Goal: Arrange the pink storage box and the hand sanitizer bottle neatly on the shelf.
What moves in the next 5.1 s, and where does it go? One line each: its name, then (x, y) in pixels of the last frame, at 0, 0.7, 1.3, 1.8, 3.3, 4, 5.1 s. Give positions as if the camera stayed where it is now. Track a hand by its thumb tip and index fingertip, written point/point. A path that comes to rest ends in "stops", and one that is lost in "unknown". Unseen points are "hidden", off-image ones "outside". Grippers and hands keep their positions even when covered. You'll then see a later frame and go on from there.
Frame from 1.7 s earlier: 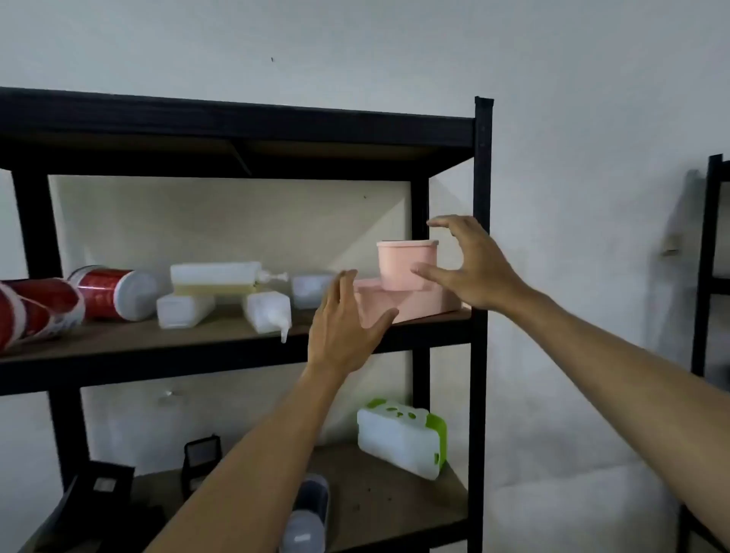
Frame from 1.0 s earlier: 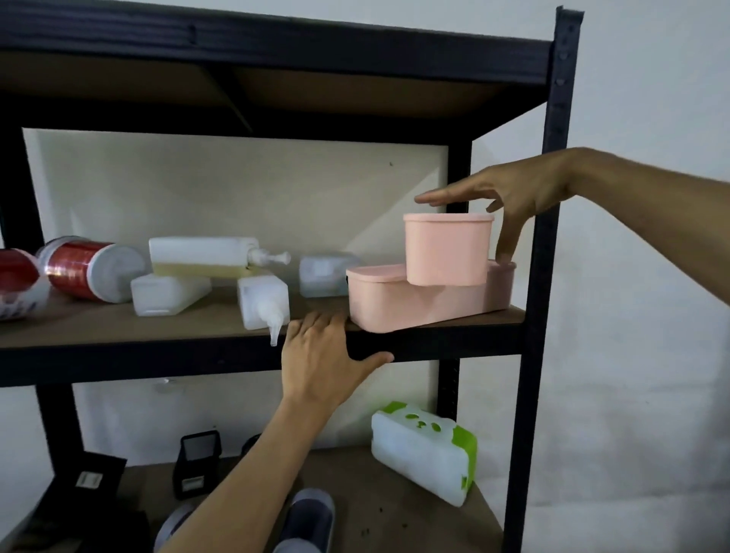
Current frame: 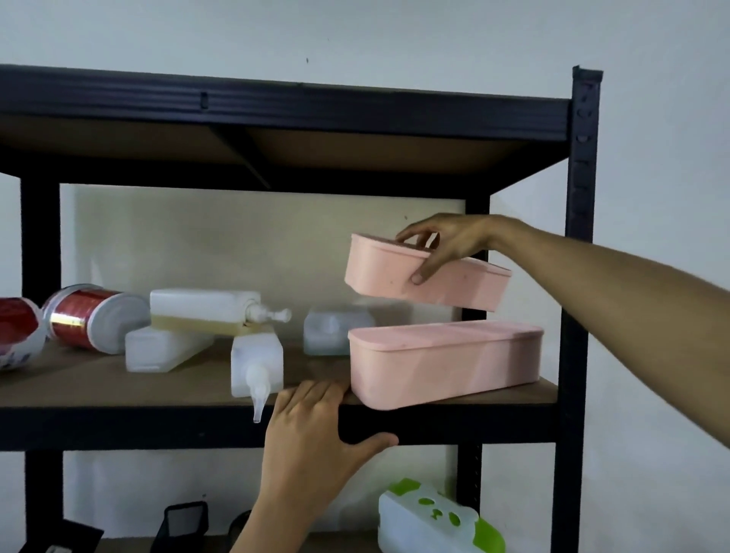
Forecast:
pink lidded storage box: (424, 274) (433, 314) (394, 324) stops
clear jug with blue label: (336, 331) (336, 331) (336, 331) (336, 331) (336, 331) (338, 322) (344, 306)
right hand: (413, 279)/(395, 241) (431, 319)/(426, 295) (423, 290)/(412, 273) (450, 364)/(406, 327) (334, 314)/(336, 303) (314, 323)/(317, 317) (320, 259)/(328, 263)

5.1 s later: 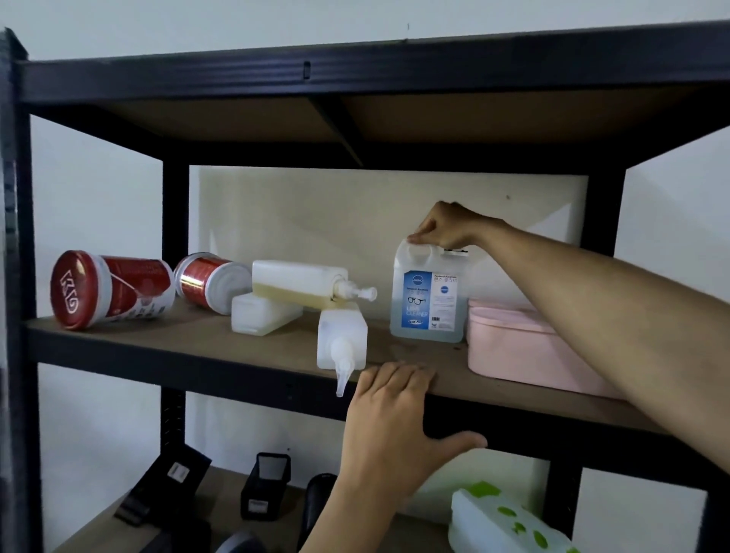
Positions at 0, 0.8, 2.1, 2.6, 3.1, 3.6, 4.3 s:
pump bottle with yellow liquid: (301, 284) (301, 284) (316, 276) (299, 289) (299, 289) (289, 286) (289, 286)
left hand: (490, 434)/(436, 378) (279, 359)/(268, 323) (252, 368)/(263, 341) (252, 366)/(263, 340) (249, 367)/(261, 341) stops
right hand: (408, 240)/(416, 245) (344, 261)/(360, 264) (307, 237)/(314, 229) (279, 250)/(288, 213) (276, 256)/(318, 220) (356, 300)/(355, 280) (335, 351)/(332, 350)

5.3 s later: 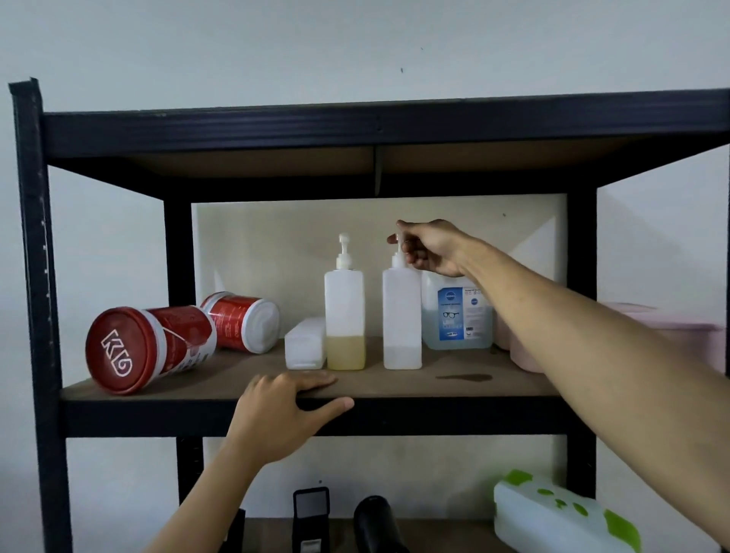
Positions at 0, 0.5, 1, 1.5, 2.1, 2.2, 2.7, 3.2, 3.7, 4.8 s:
white translucent pump bottle: (306, 343) (306, 343) (306, 343) (306, 343) (305, 346) (300, 346) (285, 315) stops
left hand: (350, 401)/(335, 371) (350, 399)/(334, 373) (293, 398)/(274, 377) (270, 409)/(260, 387) (265, 405)/(254, 396) (265, 405)/(255, 393) (265, 406)/(261, 384) (264, 406)/(264, 376) (265, 405)/(263, 375) (82, 409)/(20, 361)
right hand: (398, 225)/(388, 244) (407, 231)/(406, 233) (320, 314)/(331, 318) (249, 317)/(280, 311) (278, 332)/(298, 321) (274, 323)/(294, 315) (261, 315)/(310, 279) (255, 318)/(306, 294) (253, 321)/(313, 291) (91, 349)/(140, 310)

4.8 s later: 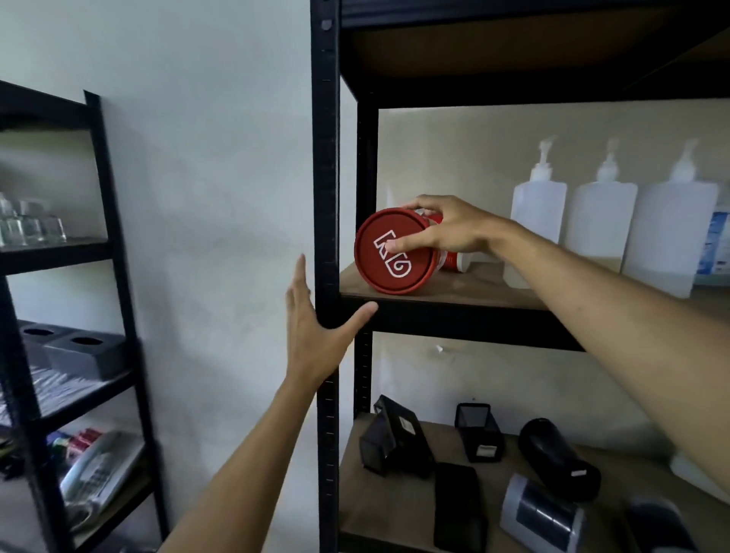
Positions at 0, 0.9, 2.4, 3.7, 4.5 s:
red and white KD paint tub labelled HITAM: (400, 250) (398, 235) (380, 244) stops
red and white KD paint tub: (454, 259) (454, 259) (441, 241) (448, 245) (450, 241)
left hand: (374, 303)/(306, 254) (367, 305)/(344, 281) (390, 301)/(331, 245) (385, 304)/(334, 262) (385, 304)/(341, 267)
right hand: (388, 246)/(393, 215) (395, 196)/(405, 219) (418, 250)/(432, 214) (428, 223)/(486, 205) (473, 220)/(423, 215)

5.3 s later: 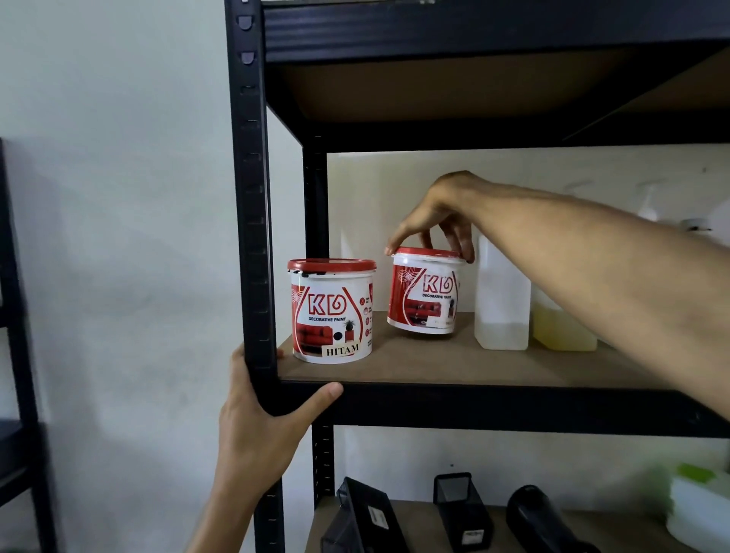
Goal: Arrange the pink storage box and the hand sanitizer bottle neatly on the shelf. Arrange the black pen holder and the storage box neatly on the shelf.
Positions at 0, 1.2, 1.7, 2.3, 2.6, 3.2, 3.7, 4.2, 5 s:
red and white KD paint tub: (424, 291) (419, 306) stops
black mesh desk organizer: (365, 521) (365, 521) (365, 521) (365, 521) (365, 521) (365, 521) (357, 534) (364, 526) (347, 522)
left hand: (337, 392)/(282, 344) (334, 383)/(269, 335) (327, 389)/(260, 336) outside outside outside outside outside outside
right hand: (394, 257)/(437, 250) (389, 243)/(428, 231) (410, 354)/(437, 275) outside outside outside (325, 541)/(371, 509) (345, 531)/(376, 514) (361, 494)/(359, 510)

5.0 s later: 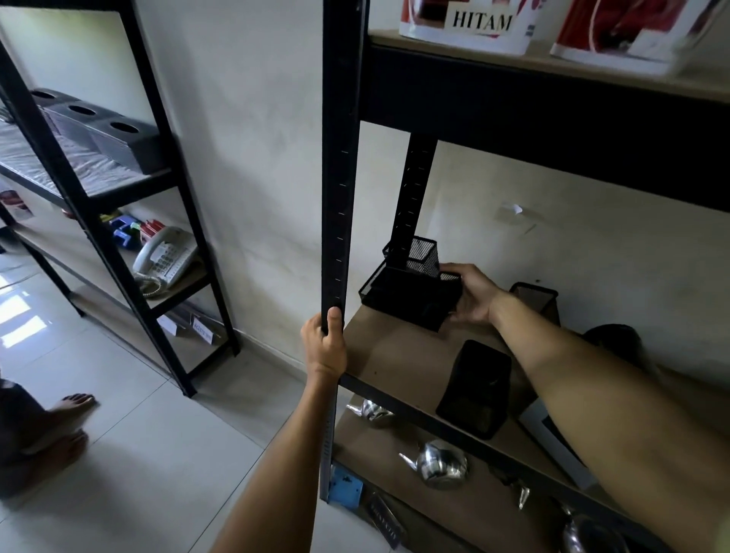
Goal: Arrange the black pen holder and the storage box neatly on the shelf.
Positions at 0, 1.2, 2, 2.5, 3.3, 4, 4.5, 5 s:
black mesh desk organizer: (412, 287) (404, 311) stops
black mesh pen holder: (476, 388) (476, 388) (476, 388) (476, 388) (476, 367) stops
black mesh pen holder with white sticker: (535, 303) (535, 303) (535, 303) (535, 303) (535, 303) (530, 317) (521, 314) (520, 303)
left hand: (332, 300)/(330, 337) (329, 298)/(330, 336) (389, 375)/(336, 342) (440, 417)/(371, 366) (440, 416)/(366, 368) (506, 447)/(400, 389) (506, 447)/(401, 390) (501, 443)/(400, 391)
right hand: (434, 268)/(426, 281) (403, 330)/(420, 271) (454, 362)/(461, 321) (487, 403)/(481, 342) (495, 335)/(483, 347) (548, 317)/(552, 292) (545, 322)/(545, 295) (548, 322)/(564, 307)

